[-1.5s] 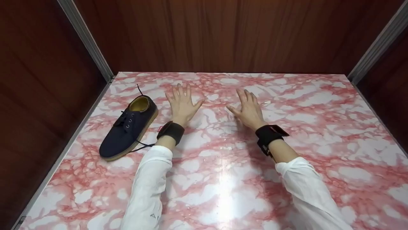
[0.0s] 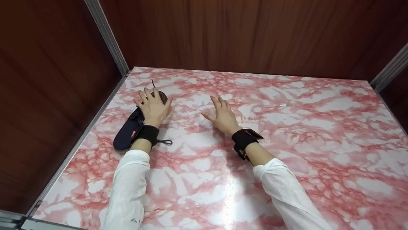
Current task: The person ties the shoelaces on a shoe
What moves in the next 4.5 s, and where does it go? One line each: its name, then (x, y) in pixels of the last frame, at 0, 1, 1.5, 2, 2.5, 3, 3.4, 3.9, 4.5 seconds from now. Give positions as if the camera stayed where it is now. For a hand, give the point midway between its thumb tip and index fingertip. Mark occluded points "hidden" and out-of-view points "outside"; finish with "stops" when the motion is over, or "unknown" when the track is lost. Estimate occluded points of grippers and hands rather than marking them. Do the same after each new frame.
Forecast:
navy blue lace-up shoe: (137, 121) (148, 119) (147, 119) (146, 119) (146, 120) (148, 121) (149, 122) (149, 124) (152, 124)
left hand: (166, 91) (149, 97) (144, 100) (143, 100) (144, 101) (145, 103) (147, 104) stops
right hand: (211, 104) (185, 111) (175, 113) (167, 113) (158, 114) (156, 116) (155, 118) (161, 117) (163, 117)

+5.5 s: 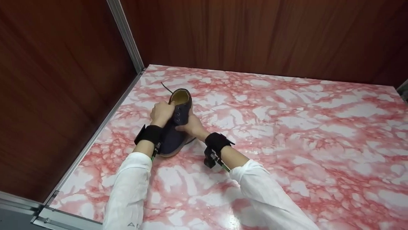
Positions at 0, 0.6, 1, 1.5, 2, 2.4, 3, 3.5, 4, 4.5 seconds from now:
navy blue lace-up shoe: (175, 122) (181, 122) (186, 121) (189, 121) (190, 121) (190, 121) (198, 121) (204, 121) (209, 121) (215, 122)
left hand: (175, 102) (181, 101) (186, 101) (189, 100) (190, 100) (190, 100) (197, 101) (204, 101) (210, 101) (216, 101)
right hand: (185, 115) (191, 114) (197, 114) (199, 114) (198, 116) (199, 115) (206, 116) (213, 116) (218, 115) (224, 115)

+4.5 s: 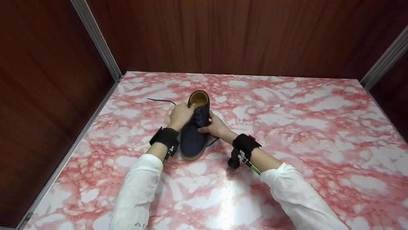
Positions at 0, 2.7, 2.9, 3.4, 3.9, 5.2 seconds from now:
navy blue lace-up shoe: (196, 125) (219, 126) (221, 126) (225, 127) (230, 127) (242, 129)
left hand: (195, 104) (218, 105) (222, 106) (226, 107) (231, 108) (242, 110)
right hand: (204, 117) (227, 119) (231, 119) (235, 120) (241, 120) (253, 121)

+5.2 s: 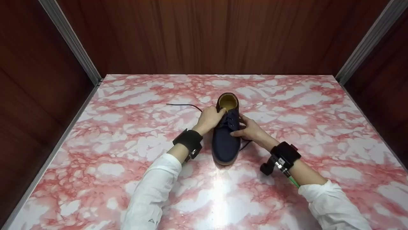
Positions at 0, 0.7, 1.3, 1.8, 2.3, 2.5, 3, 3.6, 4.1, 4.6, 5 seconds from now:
navy blue lace-up shoe: (226, 128) (227, 128) (228, 128) (228, 127) (231, 126) (232, 126) (234, 125) (234, 124) (235, 124) stops
left hand: (225, 109) (226, 120) (232, 134) (231, 134) (230, 133) (229, 132) (229, 131) (225, 136) (225, 135) (223, 133) (222, 132)
right hand: (237, 120) (242, 98) (236, 90) (238, 91) (245, 94) (249, 95) (257, 98) (255, 93) (257, 94) (265, 100) (268, 102)

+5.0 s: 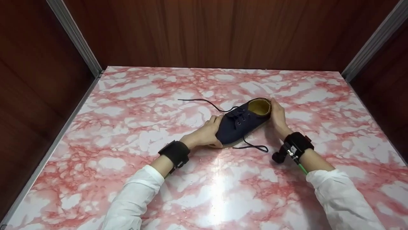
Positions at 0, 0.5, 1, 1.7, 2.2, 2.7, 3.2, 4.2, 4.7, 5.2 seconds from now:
left hand: (226, 128) (232, 126) (232, 126) (229, 123) (225, 119) (215, 122) (219, 120) (218, 113) (218, 110) (221, 111)
right hand: (272, 98) (269, 94) (269, 97) (274, 105) (275, 105) (270, 104) (271, 107) (273, 115) (265, 108) (256, 110)

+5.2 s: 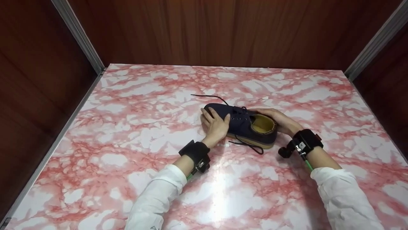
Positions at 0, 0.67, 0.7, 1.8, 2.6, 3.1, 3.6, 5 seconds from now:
left hand: (222, 109) (225, 107) (224, 106) (222, 112) (230, 117) (233, 114) (233, 114) (234, 120)
right hand: (258, 109) (258, 114) (258, 114) (253, 112) (244, 108) (249, 109) (251, 104) (242, 105)

